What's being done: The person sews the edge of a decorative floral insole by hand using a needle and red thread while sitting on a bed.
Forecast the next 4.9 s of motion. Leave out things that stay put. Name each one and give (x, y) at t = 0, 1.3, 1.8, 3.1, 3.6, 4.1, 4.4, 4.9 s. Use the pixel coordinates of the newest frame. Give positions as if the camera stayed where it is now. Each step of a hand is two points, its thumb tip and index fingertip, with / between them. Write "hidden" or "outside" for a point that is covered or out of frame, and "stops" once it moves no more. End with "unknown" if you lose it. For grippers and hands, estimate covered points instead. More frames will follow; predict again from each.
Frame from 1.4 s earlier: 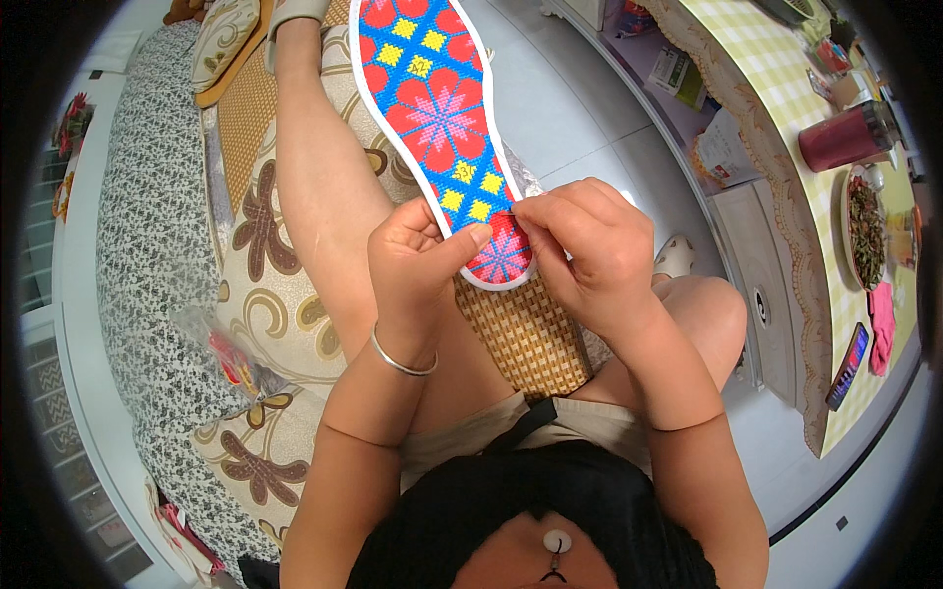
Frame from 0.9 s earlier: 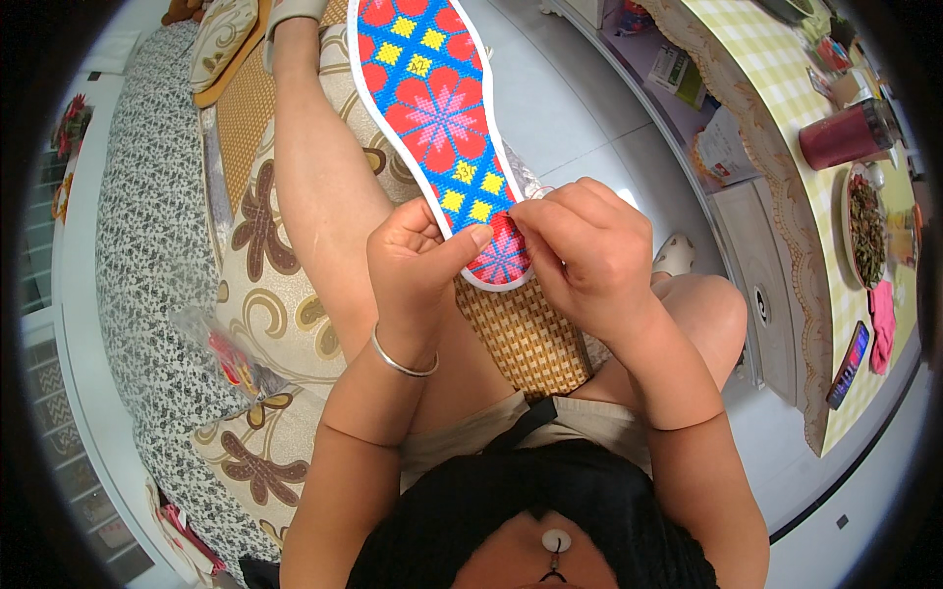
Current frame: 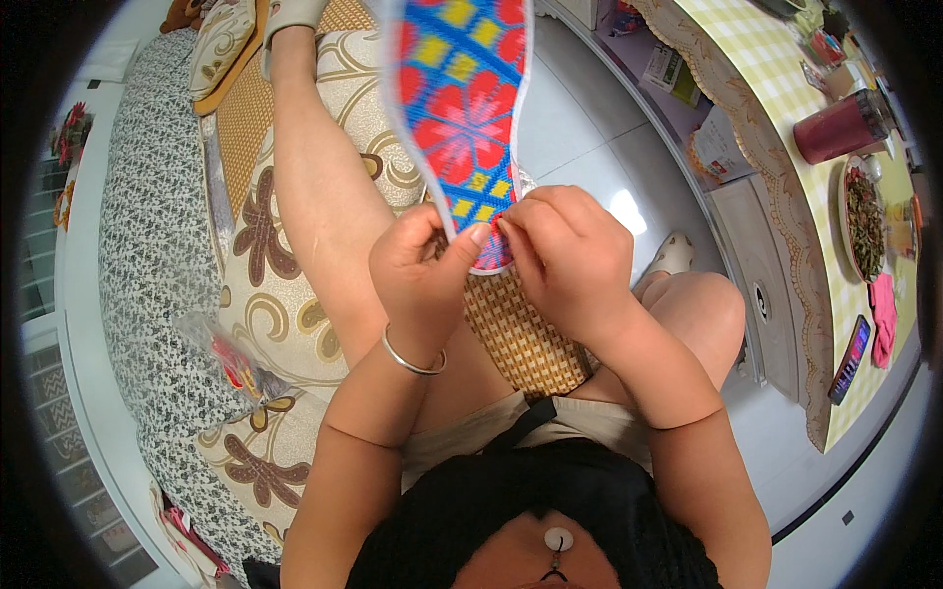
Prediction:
floral embroidered insole: (464, 130) (409, 115) (421, 136) (437, 122) (444, 129) (422, 128) (420, 129) (439, 135)
sewing needle with red thread: (497, 219) (591, 137) (463, 239) (501, 201) (483, 212) (508, 204) (493, 217) (491, 224)
left hand: (483, 231)/(472, 216) (452, 219)/(456, 212) (428, 239)/(446, 230) (465, 227)/(462, 190) (479, 229)/(472, 203) (458, 221)/(453, 198) (456, 222)/(451, 199) (474, 234)/(458, 227)
right hand: (515, 224)/(525, 219) (600, 152)/(587, 149) (496, 247)/(492, 236) (505, 198)/(494, 189) (500, 233)/(502, 222) (527, 216)/(528, 202) (513, 227)/(512, 216) (514, 238)/(506, 225)

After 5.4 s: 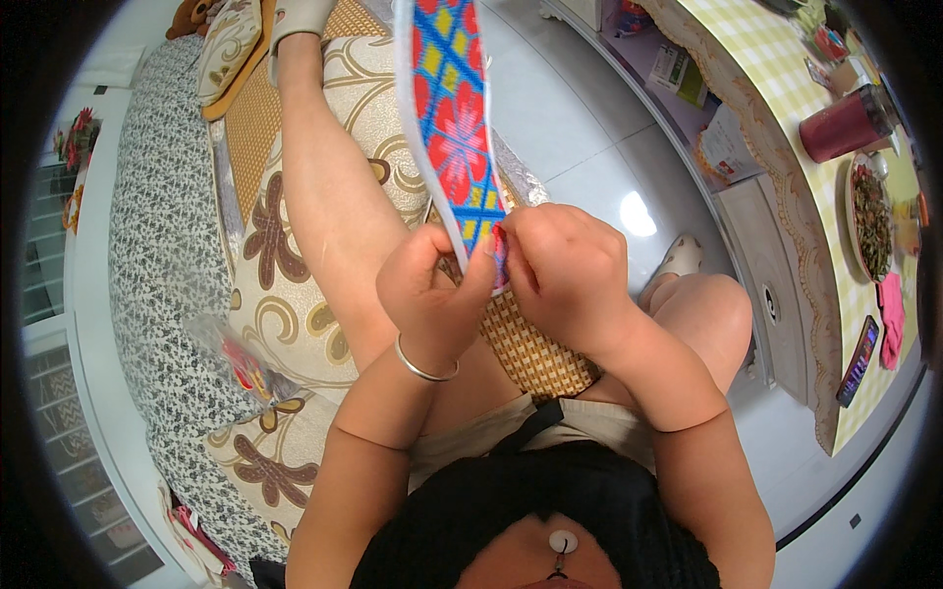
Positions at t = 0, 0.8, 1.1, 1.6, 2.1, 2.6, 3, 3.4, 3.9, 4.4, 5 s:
floral embroidered insole: (454, 140) (363, 142) (402, 147) (362, 158) (441, 157) (436, 158) (438, 158) (451, 135) (448, 137) (433, 134) (444, 131)
sewing needle with red thread: (500, 225) (518, 196) (517, 221) (515, 216) (512, 210) (466, 249) (465, 249) (487, 237) hidden hidden (576, 156)
left hand: (492, 237)/(474, 241) (457, 214)/(460, 192) (477, 237)/(473, 205) (500, 253)/(491, 244) (461, 209)/(465, 244) (451, 207)/(470, 240) (450, 210)/(467, 242) (441, 221)/(470, 212) (467, 241)/(470, 194) (469, 231)/(465, 191) (475, 230)/(470, 198)
right hand: (520, 240)/(519, 234) (538, 190)/(530, 190) (517, 215)/(507, 225) (527, 197)/(522, 209) (537, 212)/(522, 206) (492, 263)/(498, 259) (491, 263)/(495, 256) (496, 236)/(487, 234) (509, 219)/(502, 220) (528, 206)/(522, 184) (608, 159)/(602, 147)

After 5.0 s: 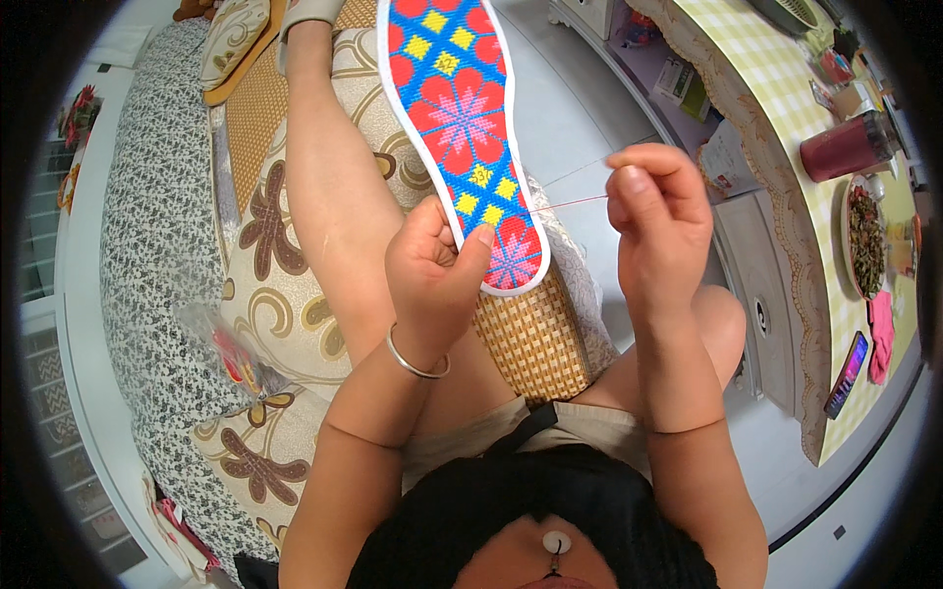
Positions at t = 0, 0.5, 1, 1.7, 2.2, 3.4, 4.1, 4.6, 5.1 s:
floral embroidered insole: (460, 130) (447, 125) (445, 125) (485, 136) (450, 129) (441, 122) (481, 111) (522, 155) (627, 189)
sewing needle with red thread: (592, 163) (520, 217) (519, 219) (517, 227) (516, 222) hidden hidden hidden hidden
left hand: (485, 230)/(481, 198) (478, 228)/(472, 193) (478, 231)/(472, 198) (486, 248)/(484, 232) (484, 229)/(474, 208) (486, 218)/(492, 187) (448, 193)/(472, 192) (465, 196)/(498, 200) (547, 295)/(525, 250)
right hand: (624, 169)/(619, 156) (538, 235)/(542, 225) (541, 235)/(545, 228) (539, 241)/(537, 238) (532, 228)/(546, 207) (568, 184)/(560, 187) (515, 227)/(513, 212) (514, 263)/(517, 243) (618, 265)/(628, 279)

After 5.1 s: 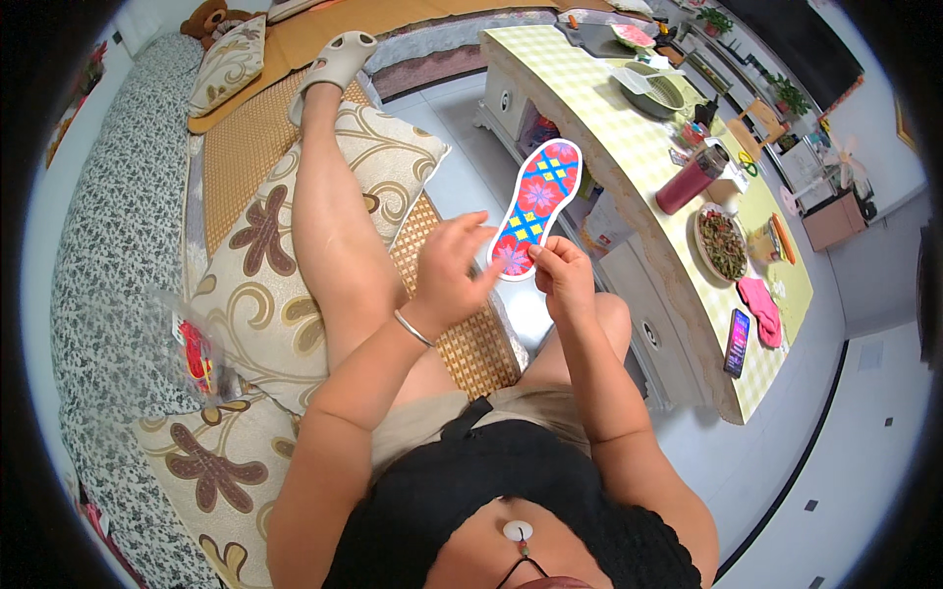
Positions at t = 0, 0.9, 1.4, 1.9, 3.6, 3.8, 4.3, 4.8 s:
floral embroidered insole: (536, 203) (513, 289) (524, 332) (514, 342) (487, 357) (477, 360) stops
sewing needle with red thread: hidden (494, 350) (479, 370) (478, 379) (470, 377) stops
left hand: (499, 251)/(491, 221) (447, 357)/(458, 334) (439, 380)/(456, 359) (439, 390)/(450, 369) (440, 379)/(457, 367) (434, 377)/(451, 365) (430, 379)/(444, 365) (435, 378)/(455, 366)
right hand: (534, 245)/(540, 254) (500, 358)/(505, 351) (506, 374)/(500, 371) (501, 384)/(497, 379) (489, 378)/(484, 377) stops

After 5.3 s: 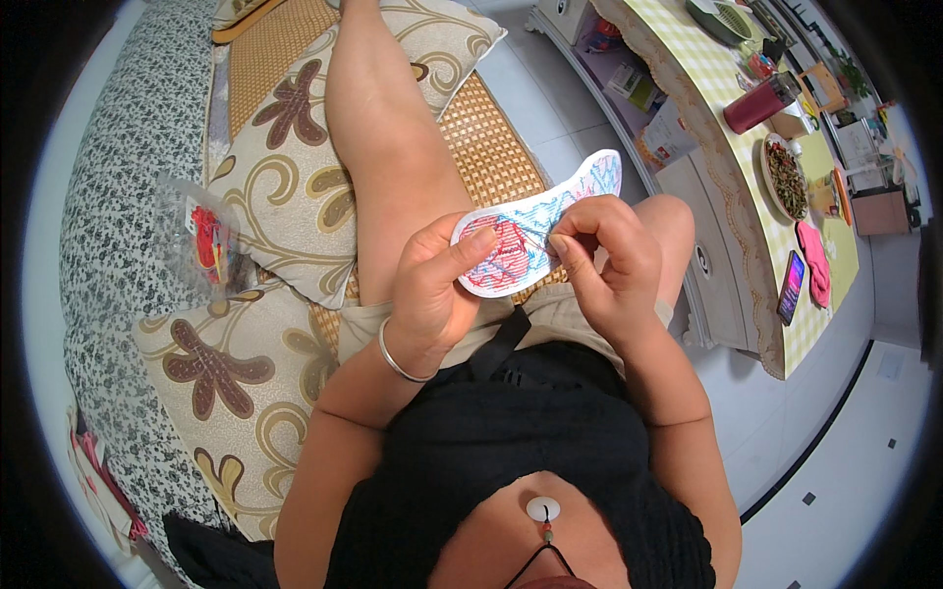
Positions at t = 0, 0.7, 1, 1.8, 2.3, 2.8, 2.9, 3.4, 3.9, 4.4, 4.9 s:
floral embroidered insole: (539, 221) (531, 204) (512, 201) (522, 158) (471, 225) (424, 166) (427, 176) (429, 178) (428, 185) (411, 171) (392, 184)
sewing needle with red thread: (547, 239) (525, 226) (508, 214) (487, 181) (471, 156) (411, 244) (414, 249) hidden hidden hidden hidden
yellow thread snips: hidden hidden hidden hidden hidden (216, 261) (216, 261) (216, 261) (216, 261) (216, 255) (174, 258)
left hand: (482, 225)/(507, 216) (500, 246)/(508, 230) (503, 245)/(506, 228) (493, 234)/(493, 236) (474, 226)/(477, 222) (399, 227)/(404, 228) (396, 234)/(398, 237) (384, 239)/(388, 250) (194, 245)/(188, 251) (214, 257)/(209, 260) (173, 261)/(167, 267)
right hand: (558, 241)/(565, 231) (538, 232)/(540, 223) (525, 230)/(526, 214) (493, 235)/(494, 209) (485, 159)/(475, 169) (419, 244)/(413, 240) (424, 249)/(419, 245) (419, 250)/(419, 250) (420, 277)/(414, 275) (422, 266)/(415, 265) (439, 248)/(432, 245)

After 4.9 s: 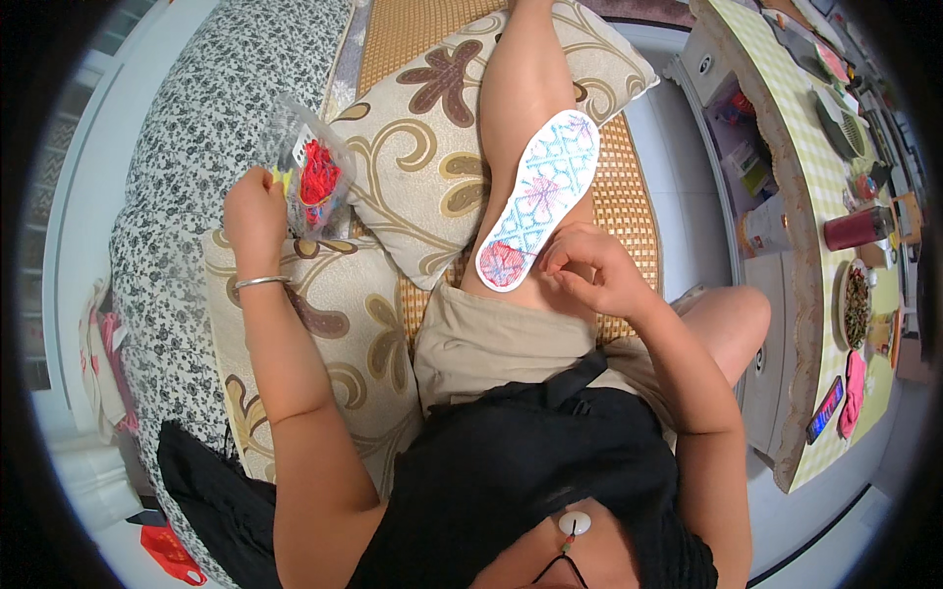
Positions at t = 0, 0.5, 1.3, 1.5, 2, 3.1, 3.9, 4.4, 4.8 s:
yellow thread snips: (280, 183) (486, 250) (555, 242) (547, 234) (528, 254) (513, 254) (602, 238) (618, 248) (616, 257)
left hand: (275, 184)/(266, 188) (482, 247)/(481, 244) (501, 256)/(507, 248) (493, 250)/(492, 245) (492, 251)/(490, 247) (488, 249)/(487, 247) (469, 240)/(470, 235) (524, 286)/(541, 268) (518, 276)/(530, 264)
right hand: (563, 275)/(559, 270) (534, 275)/(518, 251) (573, 248)/(567, 228) (552, 251)/(557, 226) (546, 265)/(545, 247) (536, 276)/(532, 258) (602, 249)/(605, 236) (618, 259)/(622, 248) (625, 264)/(634, 250)

